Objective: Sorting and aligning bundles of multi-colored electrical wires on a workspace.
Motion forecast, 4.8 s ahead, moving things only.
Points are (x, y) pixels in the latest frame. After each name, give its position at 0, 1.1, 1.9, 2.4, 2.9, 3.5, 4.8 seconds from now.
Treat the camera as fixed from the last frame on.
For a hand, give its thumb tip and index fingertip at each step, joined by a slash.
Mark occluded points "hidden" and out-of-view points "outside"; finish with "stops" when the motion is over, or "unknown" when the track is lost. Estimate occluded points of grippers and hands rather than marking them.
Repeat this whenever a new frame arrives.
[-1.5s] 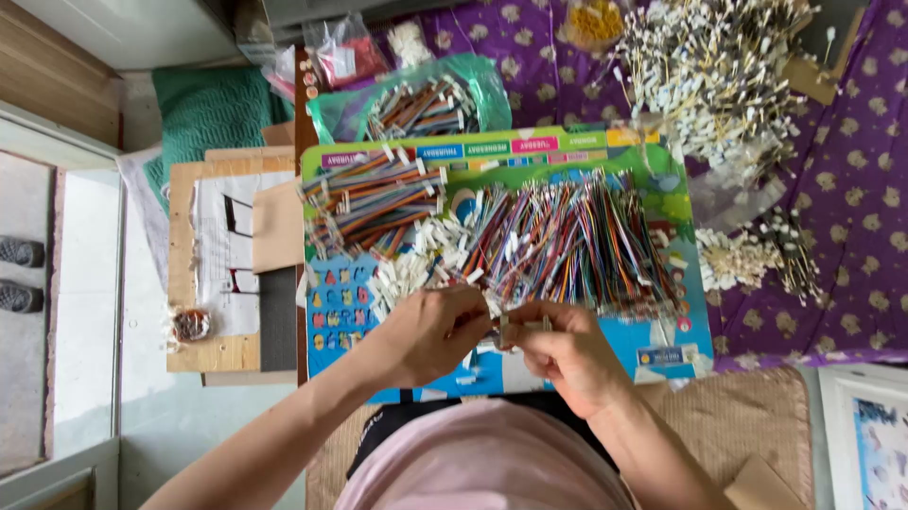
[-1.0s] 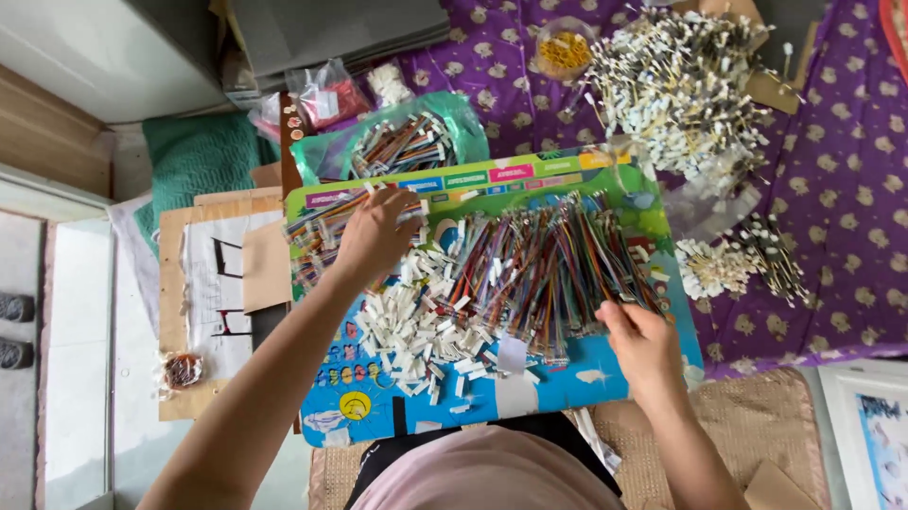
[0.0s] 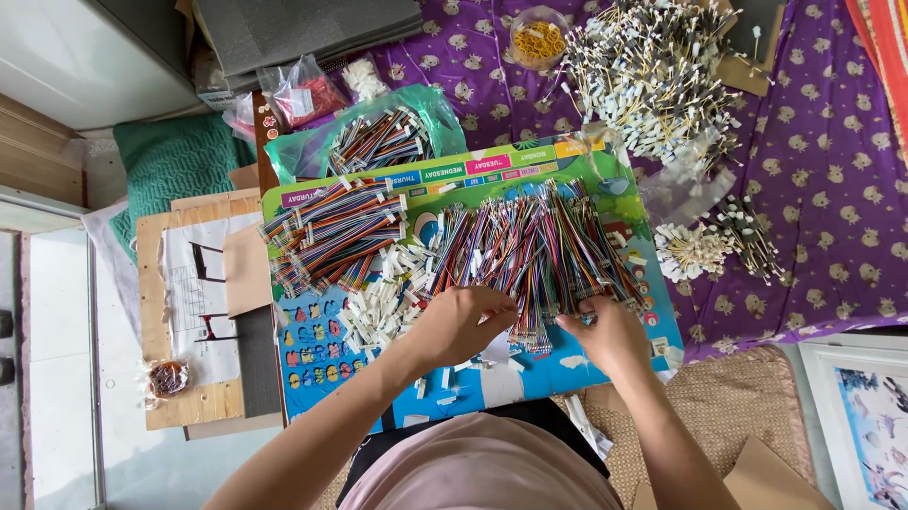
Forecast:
multicolored wire bundle: (567, 276) (488, 250) (462, 262) (475, 264) (450, 278) (444, 312) (443, 357)
left hand: (514, 314)/(515, 311) (496, 315)/(510, 331) (492, 314)/(489, 333) (489, 322)/(509, 341) (460, 285)/(473, 293) (427, 242)/(447, 248) (483, 313)/(481, 324)
right hand: (562, 317)/(584, 315) (503, 333)/(493, 335) (488, 339)/(489, 358) (488, 343)/(506, 372) (482, 353)/(508, 378) (473, 385)/(509, 414) (473, 271)/(483, 304)

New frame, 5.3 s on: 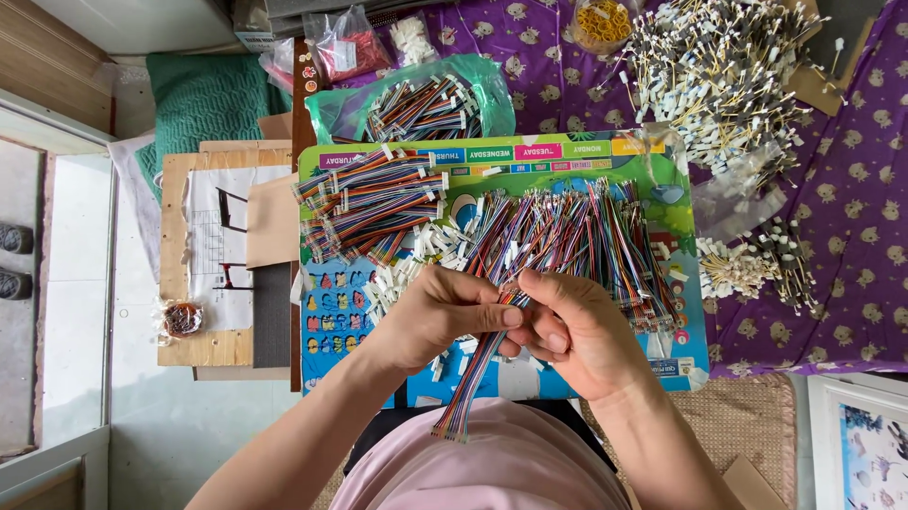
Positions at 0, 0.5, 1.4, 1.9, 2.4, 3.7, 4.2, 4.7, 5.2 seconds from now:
multicolored wire bundle: (478, 363) (476, 364) (470, 357) (470, 353) (463, 348) (459, 359) (444, 359) (423, 362) (424, 359)
left hand: (526, 320)/(522, 330) (524, 324)/(517, 338) (518, 317)/(514, 330) (518, 313)/(517, 326) (522, 300)/(522, 321) (491, 352)/(492, 360) (479, 344)/(487, 356) (484, 363)/(487, 372) (485, 361)/(483, 372)
right hand: (526, 276)/(525, 315) (530, 276)/(541, 337) (536, 285)/(540, 364) (538, 288)/(523, 353) (518, 274)/(503, 273) (508, 320)/(496, 306) (490, 343)/(483, 335) (516, 345)/(507, 338) (517, 349)/(506, 340)

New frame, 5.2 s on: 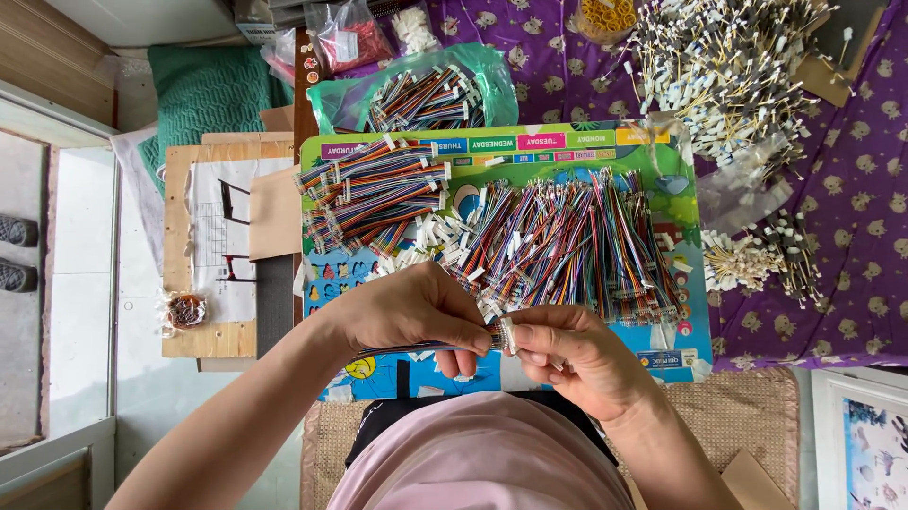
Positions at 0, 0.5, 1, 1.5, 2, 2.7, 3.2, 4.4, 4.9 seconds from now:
multicolored wire bundle: (426, 346) (423, 344) (426, 347) (440, 343) (459, 321) hidden hidden hidden hidden
multicolored wire bundle: hidden hidden hidden hidden hidden hidden (479, 247) (456, 300) (457, 349)
small white connector housing: (508, 336) (508, 333) (507, 329) (501, 327) (496, 312) hidden hidden hidden hidden
left hand: (487, 347)/(485, 358) (491, 342)/(484, 356) (498, 345)/(495, 351) (487, 331)/(471, 359) (481, 322)/(453, 335) (474, 275)/(451, 264) (459, 291)/(451, 287) (440, 227)/(459, 226) (508, 304)/(514, 313)
right hand: (519, 337)/(508, 328) (513, 338)/(508, 330) (512, 327)/(506, 320) (498, 332)/(498, 327) (501, 321)/(497, 309) (537, 286)/(523, 292) (476, 272)/(455, 302) (465, 363)/(505, 407) (514, 276)/(528, 316)

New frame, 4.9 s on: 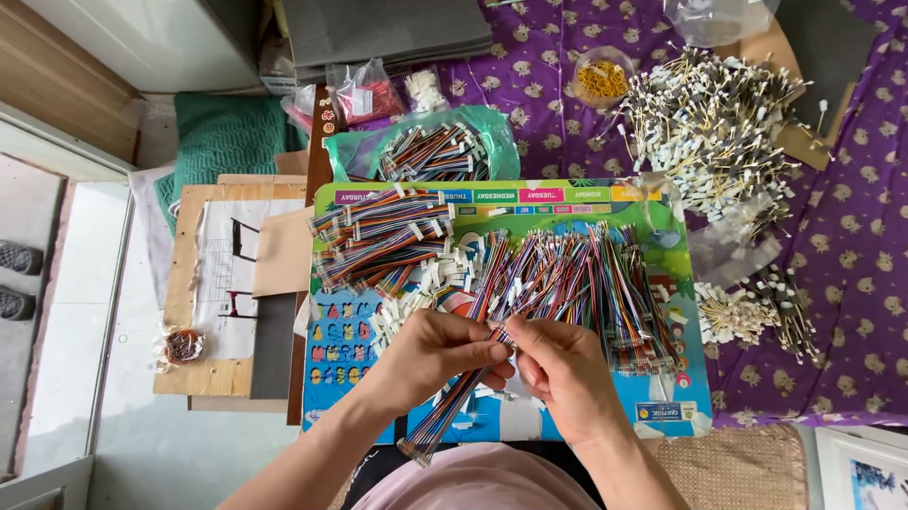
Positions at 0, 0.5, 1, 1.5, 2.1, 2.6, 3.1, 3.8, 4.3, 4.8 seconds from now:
multicolored wire bundle: (454, 397) (453, 401) (448, 403) (446, 401) (438, 391) (449, 419) (418, 403) (414, 393) (417, 388) (416, 401)
small white connector housing: hidden hidden hidden hidden hidden (500, 394) (503, 383) (498, 382) (499, 374) (504, 373)
handful of white connector housings: hidden hidden hidden hidden (533, 382) (539, 393) (546, 404) (547, 374) stops
left hand: (505, 353)/(510, 362) (496, 364)/(505, 371) (495, 367)/(499, 376) (491, 363)/(496, 376) (481, 350)/(488, 363) (489, 407)/(496, 418) (484, 397)/(486, 409) (484, 390)/(479, 400) (488, 386)/(478, 396) (488, 371)/(480, 401)
right hand: (511, 326)/(523, 365) (506, 329)/(492, 340) (507, 333)/(494, 350) (506, 334)/(482, 351) (527, 339)/(502, 315) (501, 407)/(488, 386) (514, 388)/(504, 372) (500, 384)/(498, 381) (503, 382)/(506, 374) (512, 376)/(500, 368)

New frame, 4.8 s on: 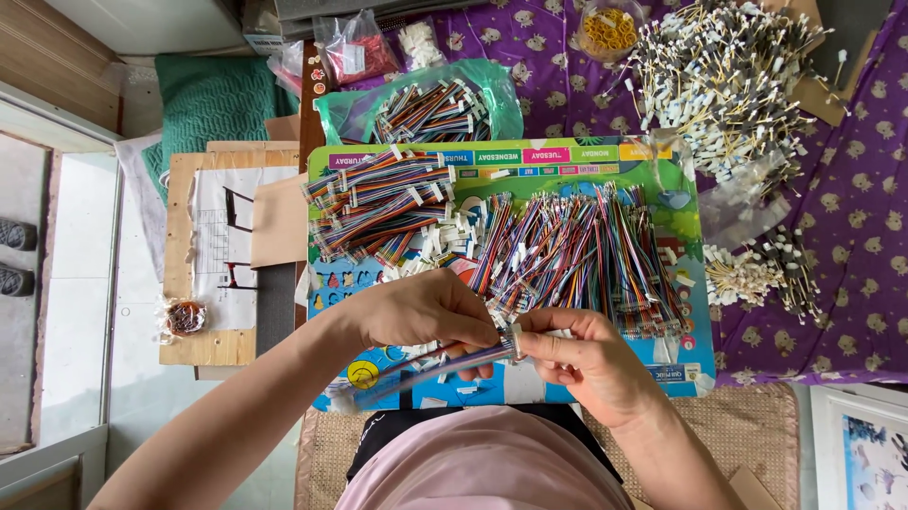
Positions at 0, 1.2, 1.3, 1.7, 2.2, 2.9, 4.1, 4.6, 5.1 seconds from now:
multicolored wire bundle: (426, 370) (425, 363) (422, 362) (430, 360) (429, 349) (442, 346) (431, 319) (439, 310) (404, 249)
small white connector housing: (515, 340) (516, 335) (514, 335) (514, 338) (517, 339) (510, 334) (519, 309) (527, 309) hidden
left hand: (500, 339)/(491, 369) (502, 333)/(458, 345) (497, 330)/(454, 344) (507, 336)/(475, 362) (500, 336)/(472, 358) (501, 332)/(477, 360) (501, 325)/(498, 329) (504, 324)/(491, 339) (472, 252)/(470, 255)
right hand: (523, 343)/(511, 335) (519, 341)/(519, 335) (515, 340)/(517, 336) (513, 345)/(515, 340) (522, 346)/(520, 339) (505, 343)/(510, 340) (528, 310)/(521, 307) (532, 312)/(523, 305) (570, 291)/(555, 311)

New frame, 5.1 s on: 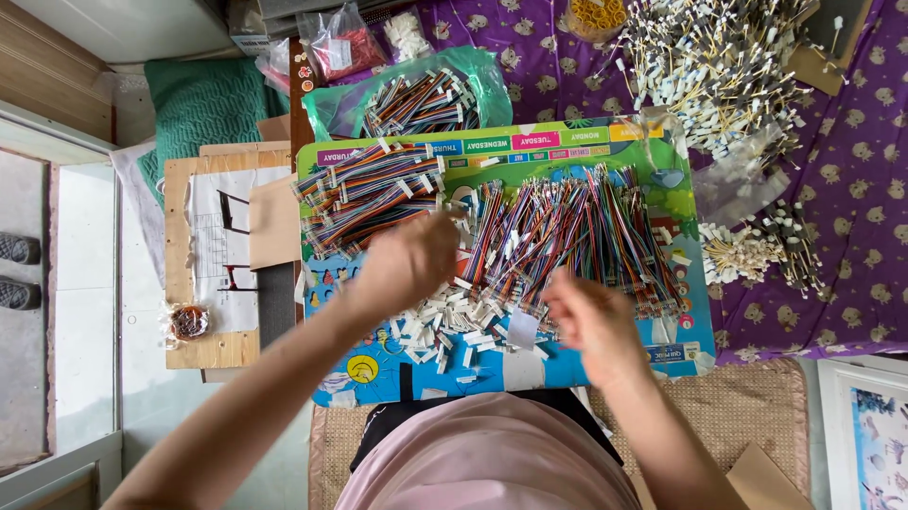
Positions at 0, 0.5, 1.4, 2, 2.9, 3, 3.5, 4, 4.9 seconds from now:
multicolored wire bundle: hidden (636, 251) (529, 326) (534, 273) (514, 258) (501, 260) (488, 272) (478, 294) (504, 370)
handful of white connector housings: hidden hidden hidden hidden hidden hidden (560, 350) (563, 360) (587, 310)
left hand: (459, 242)/(457, 246) (474, 216)/(470, 205) (491, 287)/(529, 310) (525, 335)/(520, 347) (522, 332)/(546, 310) (527, 325)/(534, 353) (516, 320)/(510, 342) (468, 247)/(486, 254) (553, 320)/(530, 358)
right hand: (559, 277)/(546, 298) (629, 281)/(645, 279) (525, 375)/(507, 393) (526, 347)/(540, 375) (524, 337)/(535, 363) (523, 339)/(528, 359) (511, 350)/(514, 367) (510, 361)/(522, 387) (531, 284)/(514, 299)

